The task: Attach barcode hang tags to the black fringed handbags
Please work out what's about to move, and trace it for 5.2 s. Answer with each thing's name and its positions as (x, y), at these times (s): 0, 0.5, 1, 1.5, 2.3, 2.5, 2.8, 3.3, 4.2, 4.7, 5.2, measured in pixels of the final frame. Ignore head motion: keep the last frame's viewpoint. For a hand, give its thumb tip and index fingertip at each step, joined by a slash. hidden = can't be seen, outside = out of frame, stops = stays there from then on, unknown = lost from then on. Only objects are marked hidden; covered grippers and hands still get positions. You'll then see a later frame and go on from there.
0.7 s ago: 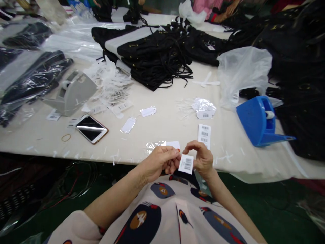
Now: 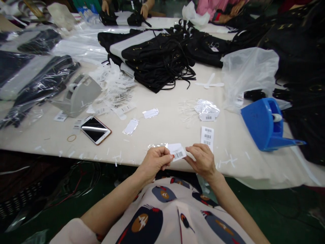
barcode sticker: (178, 155) (179, 150) (174, 149) (173, 149) (175, 149) (175, 149) (174, 149) (176, 148) (175, 149) (173, 150) (172, 152)
left hand: (176, 156)/(169, 160) (165, 151)/(165, 152) (164, 156)/(168, 153) (164, 156)/(168, 153) (164, 156)/(171, 151) (163, 156)/(171, 151) (162, 155)/(171, 151) (162, 155)/(171, 151) (163, 154)/(171, 151) (167, 156)/(166, 145) (168, 156)/(166, 146)
right hand: (186, 156)/(185, 151) (186, 148)/(186, 149) (178, 146)/(179, 149) (177, 146)/(178, 149) (181, 147)/(181, 146) (185, 147)/(186, 145) (204, 161)/(203, 161) (214, 169)/(211, 167) (202, 165)/(201, 158) (180, 153)/(179, 144) (179, 151)/(178, 146)

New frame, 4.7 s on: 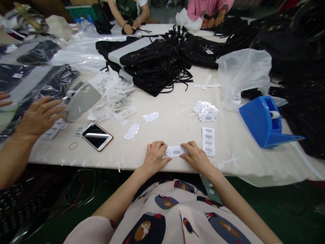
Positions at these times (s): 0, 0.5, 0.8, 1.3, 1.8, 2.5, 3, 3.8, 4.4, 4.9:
white hang tag with string: (174, 151) (174, 154) (174, 153) (172, 153) (176, 153) (209, 115) stops
white hang tag with string: (151, 117) (151, 117) (151, 117) (151, 117) (151, 117) (155, 117) (152, 116) (180, 153) (183, 143) (186, 145)
left hand: (170, 158)/(168, 148) (171, 158)/(169, 149) (167, 151)/(167, 150) (174, 150)/(170, 150) (183, 147)/(180, 147) (158, 119)/(159, 116) (152, 120)/(150, 115) (181, 140)/(180, 141) (179, 143)/(176, 144) (183, 145)/(179, 147)
right hand: (183, 154)/(181, 146) (182, 153)/(180, 148) (181, 151)/(181, 147) (183, 150)/(182, 151) (181, 151)/(182, 149) (220, 118)/(221, 118) (199, 146)/(197, 143) (182, 145)/(182, 147) (191, 141)/(190, 141) (187, 143)/(186, 143)

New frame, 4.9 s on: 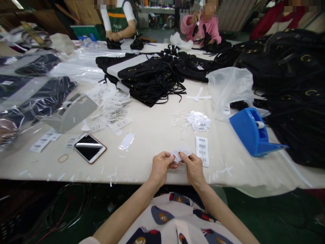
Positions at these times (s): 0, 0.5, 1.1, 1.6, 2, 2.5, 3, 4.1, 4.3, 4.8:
white hang tag with string: (180, 155) (177, 156) (171, 156) (171, 157) (170, 158) (171, 158) (173, 158) hidden hidden hidden
strip of barcode stickers: (202, 151) (202, 151) (202, 151) (202, 151) (202, 151) (202, 151) (203, 151) (197, 157) (198, 161) (189, 158)
left hand: (177, 155)/(173, 157) (175, 155)/(173, 158) (161, 158)/(159, 160) (157, 159)/(155, 161) (154, 159)/(152, 157) (160, 163)/(165, 163) (164, 159)/(166, 160) (201, 156)/(198, 157) (202, 160)/(199, 160) (193, 159)/(191, 161)
right hand: (180, 153)/(179, 154) (185, 152)/(184, 152) (179, 152)/(179, 155) (179, 152)/(179, 155) (179, 153)/(178, 156) (193, 154)/(195, 150) (202, 151)/(211, 146) (204, 159)/(205, 153) (201, 161)/(200, 148) (192, 159)/(189, 157)

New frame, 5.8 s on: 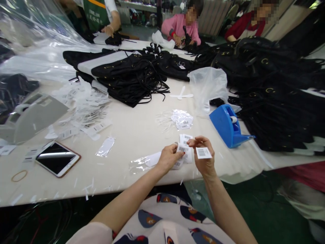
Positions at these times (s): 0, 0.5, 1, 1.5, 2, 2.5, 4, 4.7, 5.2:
strip of barcode stickers: (182, 155) (174, 150) stops
barcode sticker: (204, 153) (197, 167) (177, 159) (155, 149) (146, 157) (155, 158) (157, 158) (154, 160) (154, 160)
left hand: (185, 153)/(185, 150) (188, 156)/(187, 164) (171, 152)/(170, 156) (151, 153)/(152, 148) (143, 157)/(143, 155) (150, 158)/(150, 156) (145, 166)/(145, 155) (146, 171)/(151, 166) (146, 171)/(151, 166)
right hand: (207, 148)/(197, 140) (195, 158)/(186, 147) (184, 154)/(177, 147) (167, 150)/(169, 151) (172, 151)/(174, 153) (210, 169)/(211, 171) (163, 156)/(165, 158) (157, 156)/(159, 159) (157, 157)/(159, 160)

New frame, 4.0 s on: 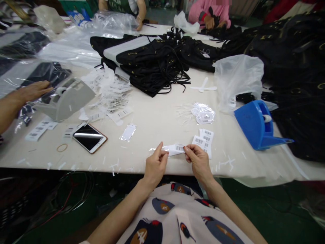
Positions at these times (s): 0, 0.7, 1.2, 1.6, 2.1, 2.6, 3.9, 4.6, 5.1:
barcode sticker: (178, 148) (174, 150) (174, 150) (174, 149) (173, 151) hidden hidden hidden (173, 154)
left hand: (167, 154)/(166, 144) (166, 159)/(170, 155) (166, 159)/(170, 155) (166, 159)/(171, 152) stops
right hand: (186, 147)/(186, 150) (177, 147)/(178, 150) (177, 147)/(178, 150) (177, 147)/(177, 150) (179, 147)/(181, 145) (174, 159)/(173, 148) unknown

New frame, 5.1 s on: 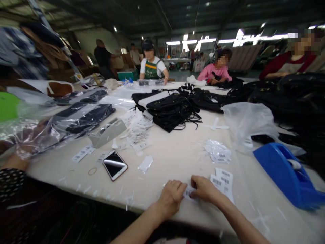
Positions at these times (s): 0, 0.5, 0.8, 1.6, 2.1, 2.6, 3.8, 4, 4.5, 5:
white hang tag with string: (188, 193) (186, 188) (188, 190) (189, 184) (186, 186) (193, 183) (219, 154) stops
white hang tag with string: (146, 163) (146, 163) (146, 163) (146, 163) (146, 163) (146, 163) (157, 164) (177, 177) (191, 189) (193, 188)
barcode sticker: (189, 194) (187, 190) (189, 191) (189, 186) hidden hidden hidden hidden hidden hidden
left hand: (182, 195)/(186, 188) (182, 191)/(181, 180) (181, 188)/(181, 189) (187, 187)/(186, 185) (189, 185)/(188, 181) (196, 181)/(195, 179) (161, 165)/(156, 165) (180, 177)/(176, 176) (184, 181)/(180, 178) (190, 191)/(185, 196)
right hand: (193, 194)/(193, 188) (192, 193)/(193, 188) (192, 192)/(192, 187) (193, 184)/(194, 180) (193, 183)/(192, 182) (190, 186)/(192, 179) (186, 192)/(185, 186) (179, 188)/(179, 184) (197, 186)/(198, 183) (199, 181)/(198, 181)

